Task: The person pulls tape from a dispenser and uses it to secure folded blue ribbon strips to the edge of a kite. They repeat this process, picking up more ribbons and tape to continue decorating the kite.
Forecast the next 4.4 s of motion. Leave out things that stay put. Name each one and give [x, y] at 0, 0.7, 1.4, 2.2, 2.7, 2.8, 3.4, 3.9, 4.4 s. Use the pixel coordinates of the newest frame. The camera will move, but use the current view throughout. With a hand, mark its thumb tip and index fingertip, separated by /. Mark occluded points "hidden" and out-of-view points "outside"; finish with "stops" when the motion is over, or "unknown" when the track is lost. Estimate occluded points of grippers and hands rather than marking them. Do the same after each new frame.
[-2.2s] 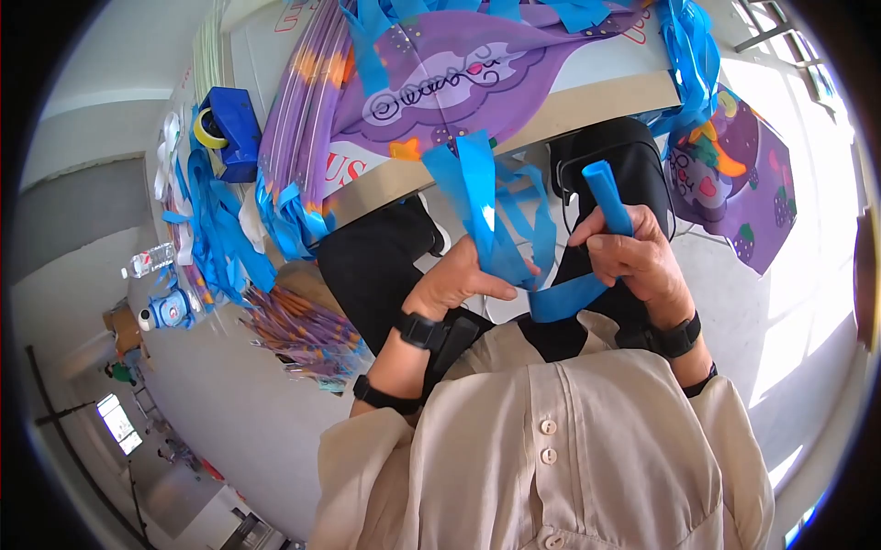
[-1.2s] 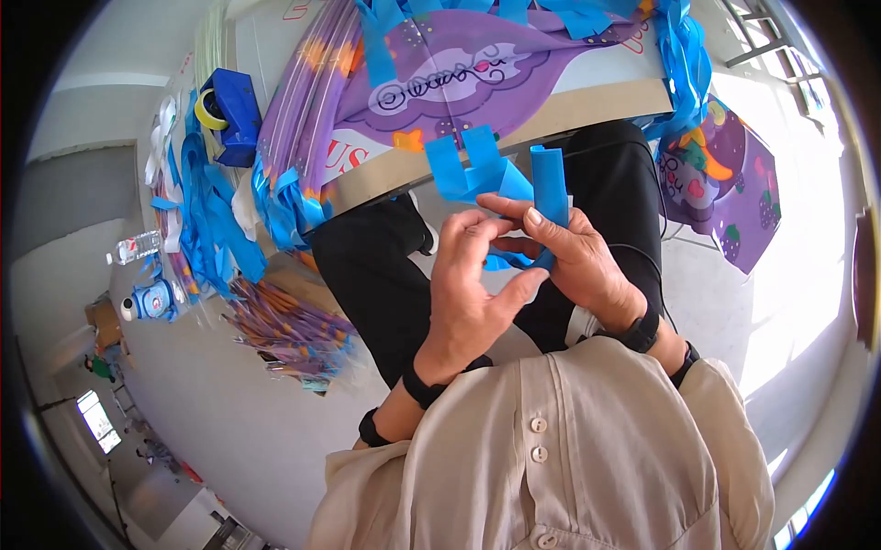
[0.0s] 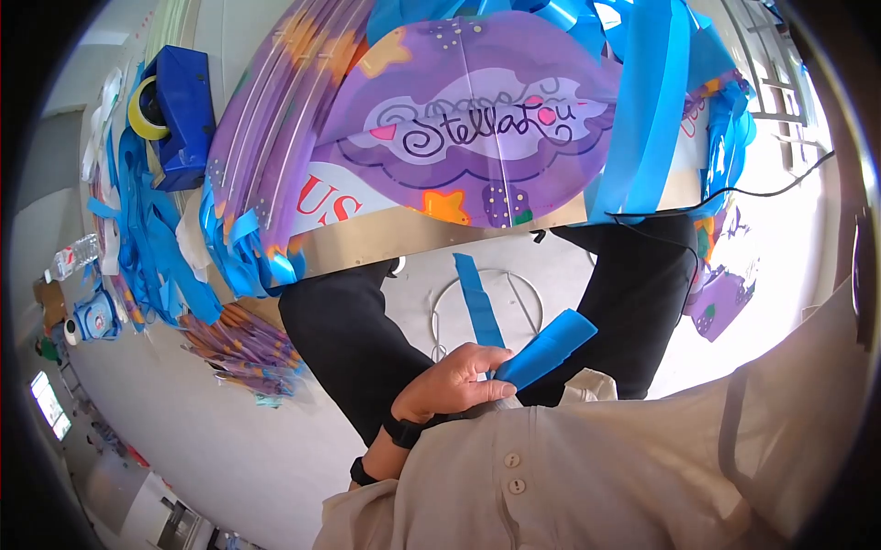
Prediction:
bundle of blue ribbon strips: hidden hidden [563, 282] [524, 353] [525, 367] [542, 364] [544, 319] [591, 295] [643, 301]
blue ribbon strip: hidden hidden hidden hidden hidden hidden hidden [500, 336] [439, 343]

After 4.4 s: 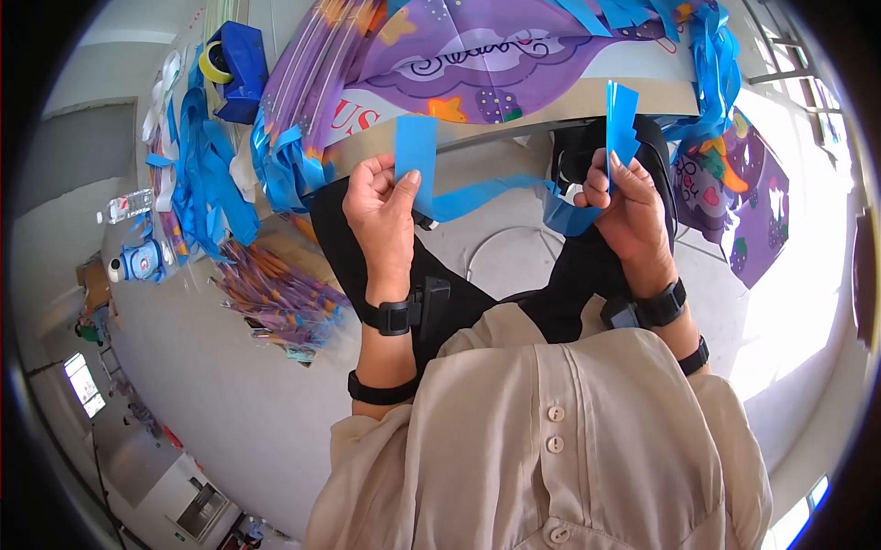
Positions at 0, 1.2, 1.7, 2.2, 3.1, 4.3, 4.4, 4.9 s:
bundle of blue ribbon strips: [618, 144] [575, 169] [513, 194] [499, 173] [486, 167] [481, 170] [482, 172] [469, 175]
blue ribbon strip: [429, 199] [472, 178] [480, 148] [483, 128] stops
left hand: [412, 170]/[398, 158] [445, 164]/[469, 171] [480, 143]/[473, 162] [490, 134]/[466, 142] [490, 134]/[467, 145] [489, 139]/[468, 149] [489, 143]/[467, 152] [435, 155]/[427, 152]
right hand: [617, 153]/[598, 159] [583, 168]/[557, 169] [522, 197]/[525, 195] [516, 176]/[518, 168] [504, 170]/[513, 163] [508, 174]/[504, 159] [509, 175]/[504, 161] [510, 178]/[507, 170]

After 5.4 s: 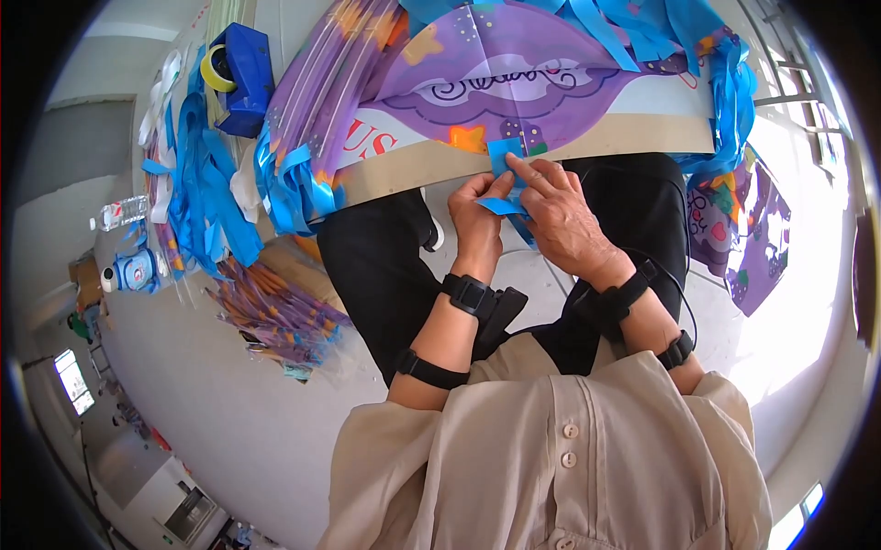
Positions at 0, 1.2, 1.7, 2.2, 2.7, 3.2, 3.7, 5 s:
bundle of blue ribbon strips: [505, 208] [498, 207] [495, 207] [499, 207] [499, 208] [508, 208] [508, 207] [565, 201]
piece of clear tape: hidden hidden hidden [222, 118] [259, 121] [501, 140] [503, 136] [515, 144]
left hand: [509, 173]/[509, 179] [229, 137]/[232, 140] [220, 103]/[218, 110] [218, 120]/[214, 127] [261, 125]/[262, 131] [490, 138]/[493, 139] [495, 138]/[495, 138] [522, 192]/[526, 193]
right hand: [529, 219]/[531, 207] [537, 217]/[534, 213] [537, 218]/[534, 212] [537, 220]/[535, 213] [539, 216]/[537, 213] [539, 222]/[538, 217] [544, 221]/[542, 219] [566, 205]/[551, 210]

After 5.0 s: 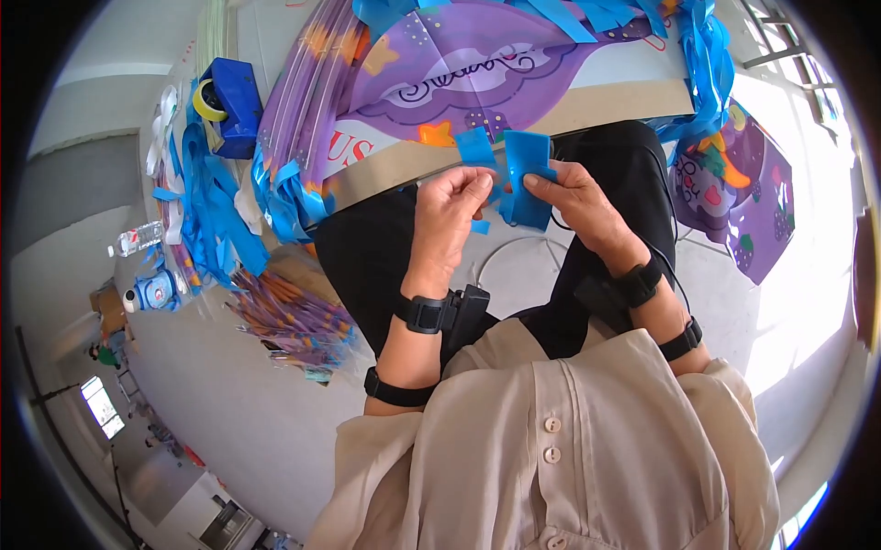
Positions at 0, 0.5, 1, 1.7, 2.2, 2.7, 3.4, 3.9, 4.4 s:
bundle of blue ribbon strips: [527, 179] [645, 237] [582, 227] [601, 207] [582, 217] [586, 199] [538, 177] [517, 181] [514, 183]
blue ribbon strip: hidden hidden hidden [534, 199] [524, 201] [549, 193] [514, 142] stops
left hand: [483, 176]/[489, 177] [487, 192]/[492, 189] [569, 232]/[560, 237] [547, 210]/[539, 217] [554, 209]/[538, 196] [495, 213]/[476, 198] [513, 156]/[505, 154] stops
right hand: [528, 182]/[516, 190] [634, 239]/[612, 255] [588, 231]/[567, 232] [607, 204]/[582, 209] [590, 218]/[568, 221] [593, 197]/[575, 198] [546, 183]/[543, 171] [544, 190]/[538, 179] [543, 185]/[540, 180]

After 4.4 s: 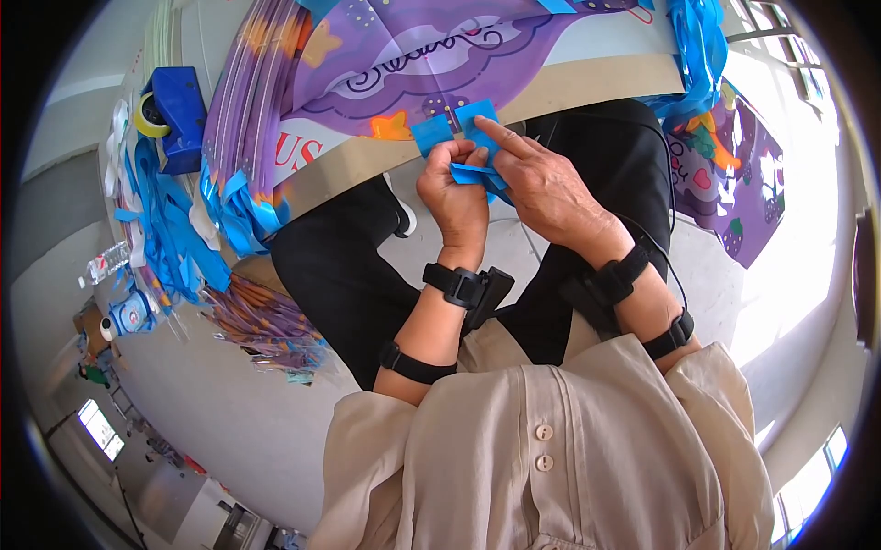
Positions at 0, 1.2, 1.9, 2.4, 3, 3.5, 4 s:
left hand: [484, 148]/[472, 145] [482, 148]/[472, 136] [483, 148]/[474, 129] [484, 148]/[475, 130] [230, 171]/[231, 169] [160, 152]/[160, 157] [160, 167]/[158, 171]

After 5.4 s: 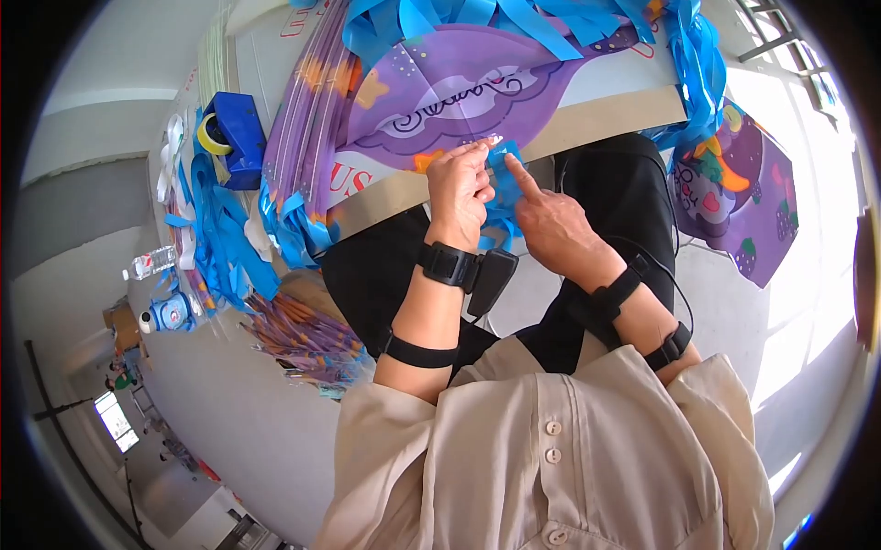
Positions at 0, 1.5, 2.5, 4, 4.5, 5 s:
bundle of blue ribbon strips: [507, 220] [508, 216] [516, 317] [570, 332] [563, 280] [547, 262]
blue ribbon strip: hidden hidden [477, 184] [351, 339] [378, 11] hidden
blue ribbon strip: [505, 172] [497, 174] [516, 170] [373, 268] [252, 37] [369, 106]
purple printed kite: [461, 124] [461, 124] [461, 124] [461, 124] [448, 71] [447, 75]
left hand: [485, 145]/[493, 142] [496, 147]/[481, 142] [526, 235]/[513, 200] [246, 476]/[160, 320] unknown
right hand: [535, 224]/[532, 223] [536, 222]/[536, 222] [529, 317]/[535, 318] [574, 331]/[545, 343] [565, 279]/[532, 287] [554, 262]/[530, 272]

